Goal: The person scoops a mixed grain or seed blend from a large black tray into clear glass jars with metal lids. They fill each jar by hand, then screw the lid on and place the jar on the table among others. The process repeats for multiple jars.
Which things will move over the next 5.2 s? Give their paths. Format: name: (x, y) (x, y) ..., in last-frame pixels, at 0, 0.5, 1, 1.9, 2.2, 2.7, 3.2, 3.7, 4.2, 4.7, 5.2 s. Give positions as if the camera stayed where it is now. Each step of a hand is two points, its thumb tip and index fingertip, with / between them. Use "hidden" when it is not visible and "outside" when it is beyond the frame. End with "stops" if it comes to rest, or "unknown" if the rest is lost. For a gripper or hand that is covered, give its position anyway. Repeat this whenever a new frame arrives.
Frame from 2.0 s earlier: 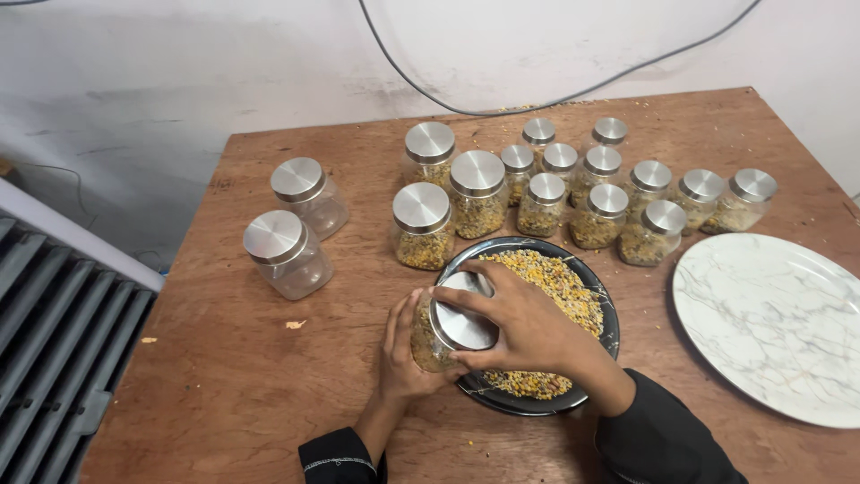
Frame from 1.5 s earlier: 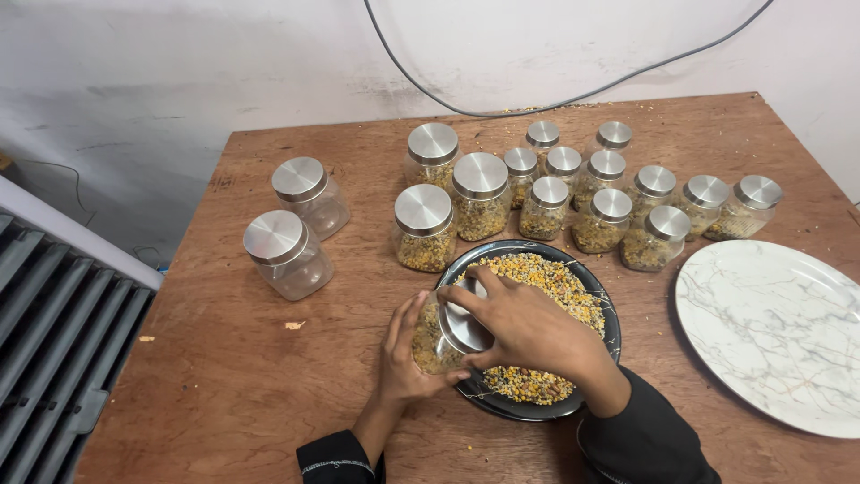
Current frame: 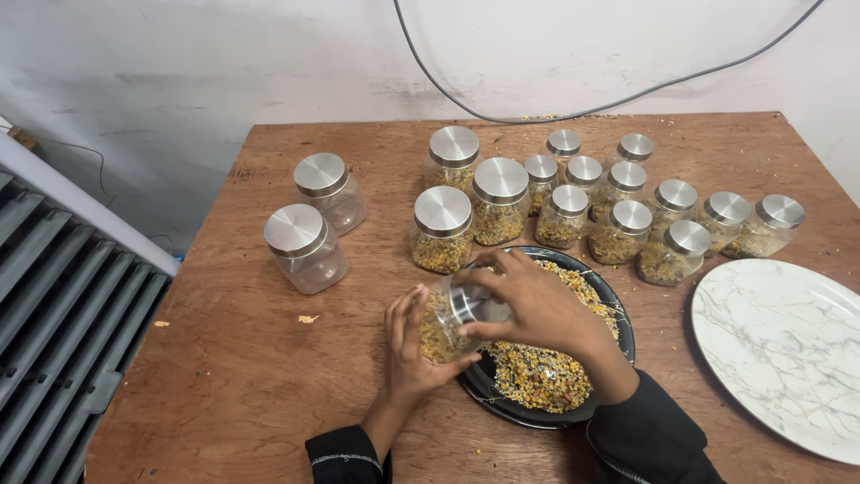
large clear glass jar: (449, 323) (449, 326) (451, 328) (453, 323) (434, 305) (402, 282) (414, 271) (424, 250) (422, 241) stops
round metal jar lid: (481, 304) (482, 306) (486, 314) (484, 305) (448, 277) (395, 257) (406, 246) (421, 225) stops
lidded glass jar of grain: (442, 233) (442, 233) (442, 233) (442, 233) (442, 233) (442, 233) (443, 220) (439, 198) stops
left hand: (479, 361)/(423, 292) (481, 363)/(423, 295) (481, 367)/(428, 298) (481, 357)/(430, 299) (463, 336)/(390, 281) (419, 300)/(356, 280) (436, 311)/(373, 275) (416, 304)/(417, 278) (376, 269)/(356, 254) (359, 258)/(286, 241) (352, 253)/(285, 237)
right hand: (465, 337)/(462, 286) (515, 332)/(457, 279) (480, 313)/(502, 276) (459, 322)/(480, 254) (476, 272)/(488, 260) (481, 294)/(490, 271) (455, 372)/(449, 328) (434, 392)/(432, 344) (425, 393)/(427, 350) stops

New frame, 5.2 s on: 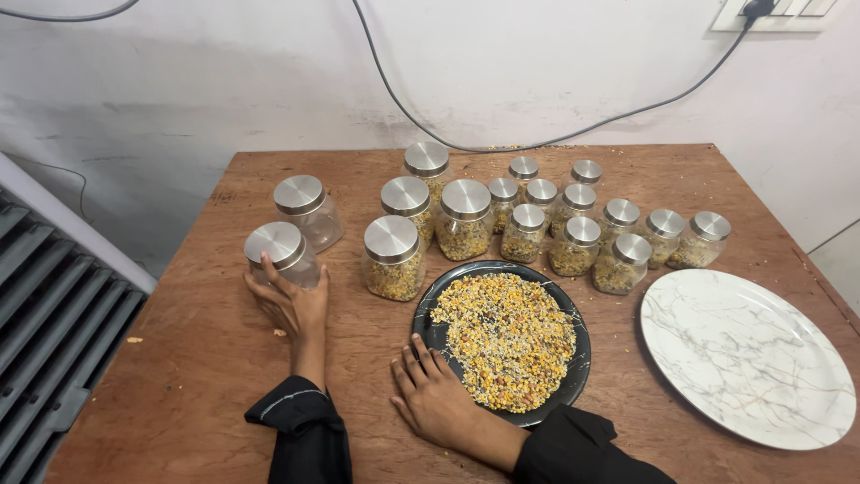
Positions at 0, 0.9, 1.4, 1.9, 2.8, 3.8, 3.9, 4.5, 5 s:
large clear glass jar: (286, 263) (396, 315) (397, 316) (411, 316) (428, 368) (394, 299) (397, 301) (415, 312) (426, 321)
round metal jar lid: (273, 245) (434, 328) (441, 323) (454, 325) (487, 342) (611, 311) stops
mixed yellow grain: (505, 336) (505, 336) (505, 336) (505, 336) (505, 336) (505, 336) (505, 336) (513, 321) (507, 314)
left hand: (326, 270)/(260, 253) (410, 349)/(405, 337) (415, 355)/(400, 319) (427, 355)/(421, 324) (400, 371)/(437, 328) (411, 338)/(355, 278) (415, 340)/(359, 279) (433, 357)/(379, 286) (439, 369)/(393, 299)
right hand: (394, 399)/(398, 360) (415, 350)/(439, 290) (428, 357)/(429, 295) (466, 363)/(439, 333) (504, 332)/(490, 378) (556, 356)/(572, 321) (525, 363)/(535, 319) (486, 309)/(491, 300) (484, 297)/(498, 317)

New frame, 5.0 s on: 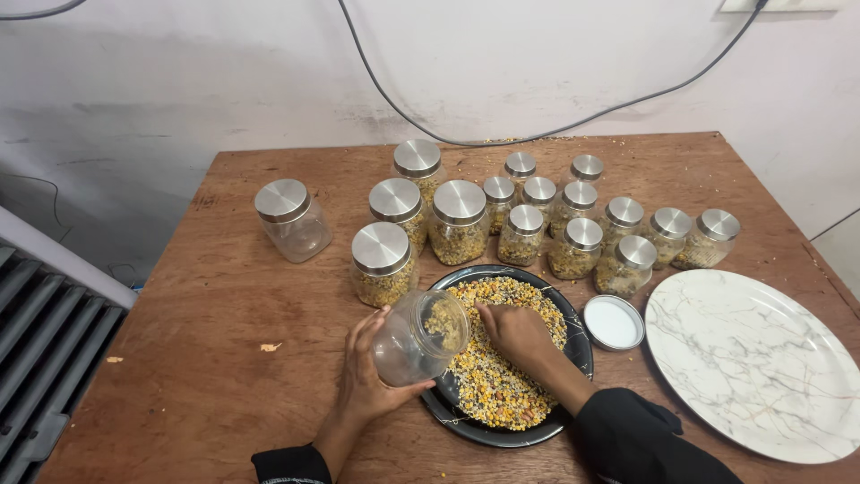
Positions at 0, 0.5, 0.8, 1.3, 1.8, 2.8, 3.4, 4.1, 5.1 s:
large clear glass jar: (418, 339) (438, 352) (441, 355) (441, 353) (441, 354) (439, 352) (434, 354) (436, 347) (434, 346)
left hand: (433, 387)/(382, 317) (450, 401)/(411, 328) (449, 406)/(412, 330) (447, 405)/(410, 325) (446, 406)/(411, 324) (446, 405)/(412, 323) (444, 402)/(408, 321) (442, 400)/(404, 318) (441, 398)/(402, 316)
right hand: (479, 307)/(494, 327) (504, 261)/(494, 300) (509, 263)/(497, 303) (508, 265)/(495, 305) (510, 269)/(495, 308) (503, 273)/(496, 315) (460, 304)/(444, 329) (504, 327)/(522, 293) (465, 354)/(479, 353)

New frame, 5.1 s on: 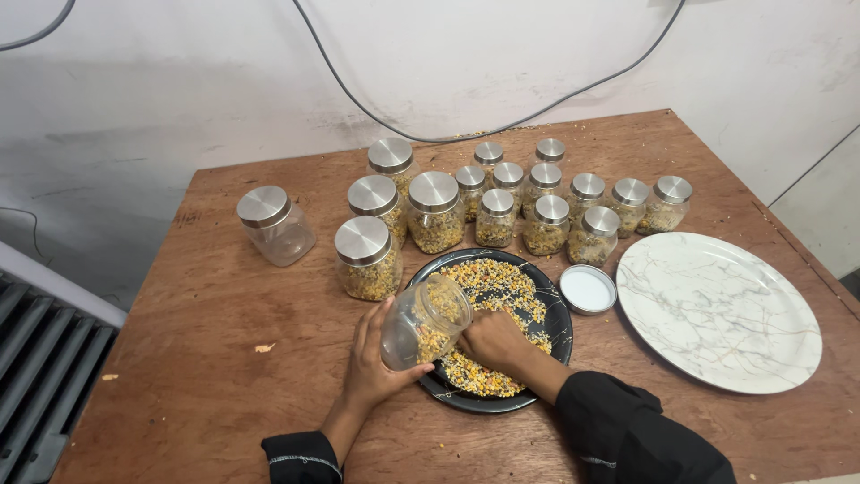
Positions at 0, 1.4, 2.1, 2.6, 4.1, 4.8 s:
large clear glass jar: (423, 323) (424, 318) (420, 316) (422, 317) (415, 312) (397, 307)
mixed yellow grain: (490, 329) (492, 323) (487, 322) (489, 323) (489, 338) (486, 309)
left hand: (434, 371)/(390, 298) (438, 360)/(391, 293) (436, 357)/(388, 292) (438, 357)/(389, 293) (429, 352)/(376, 291) (410, 343)/(355, 290)
right hand: (454, 331)/(468, 329) (433, 259)/(445, 288) (428, 262)/(446, 294) (430, 260)/(446, 297) (478, 297)/(473, 282) (450, 377)/(434, 366)

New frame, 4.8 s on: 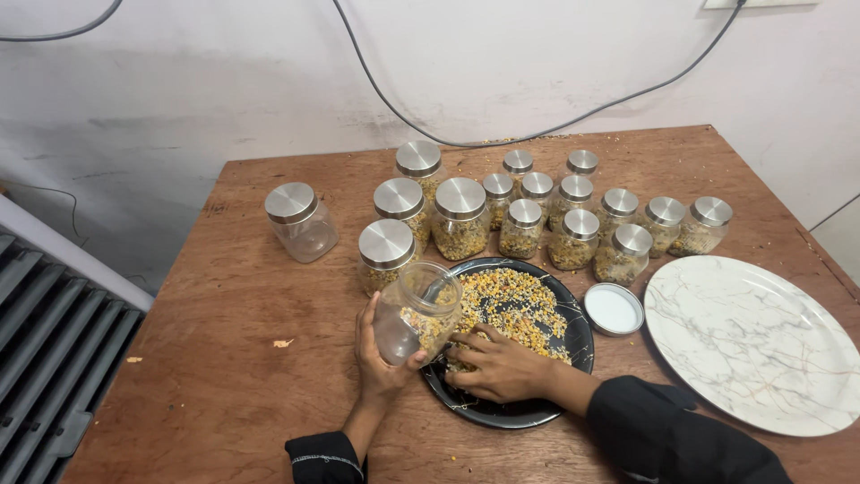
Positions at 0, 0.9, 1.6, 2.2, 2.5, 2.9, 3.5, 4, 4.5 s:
large clear glass jar: (417, 315) (421, 316) (423, 318) (438, 319) (439, 326) stops
mixed yellow grain: (505, 323) (505, 317) (505, 316) (513, 318) (518, 306) stops
left hand: (427, 352)/(375, 294) (433, 353)/(381, 295) (436, 351)/(384, 294) (448, 359)/(402, 295) stops
right hand: (464, 389)/(449, 376) (466, 338)/(462, 308) (465, 320)/(479, 319) (482, 252)/(486, 285) (452, 259)/(459, 293) (447, 265)/(460, 298) (448, 263)/(462, 305) (451, 262)/(463, 305) (451, 272)/(462, 303)

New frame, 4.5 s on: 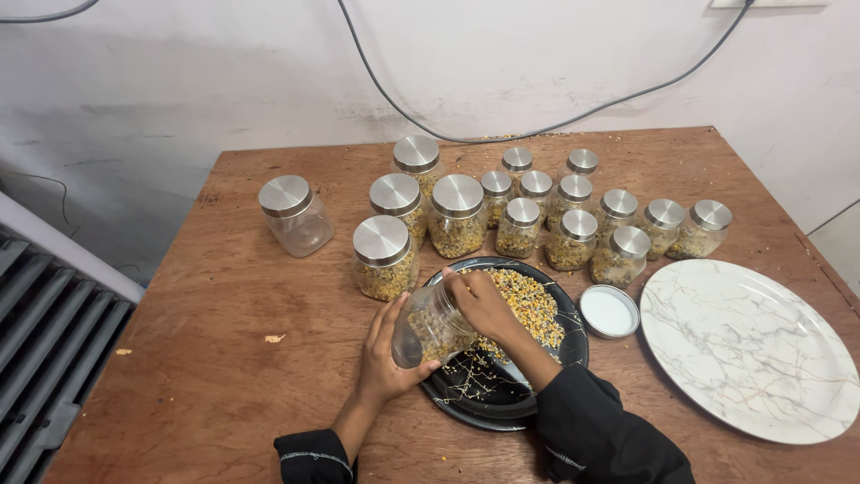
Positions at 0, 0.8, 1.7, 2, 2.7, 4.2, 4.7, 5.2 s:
large clear glass jar: (431, 327) (439, 328) (404, 307) (404, 307) (415, 310) (434, 327) stops
mixed yellow grain: (515, 311) (521, 312) (495, 318) (488, 324) (490, 320) (494, 305) stops
left hand: (443, 364)/(402, 293) (446, 380)/(405, 292) (426, 348)/(360, 289) (426, 347)/(362, 287) (430, 350)/(373, 287) (442, 370)/(406, 296) stops
right hand: (446, 271)/(456, 301) (465, 285)/(450, 294) (463, 333)/(478, 281) (460, 342)/(460, 313) (462, 312)/(482, 329) (447, 260)/(453, 302) stops

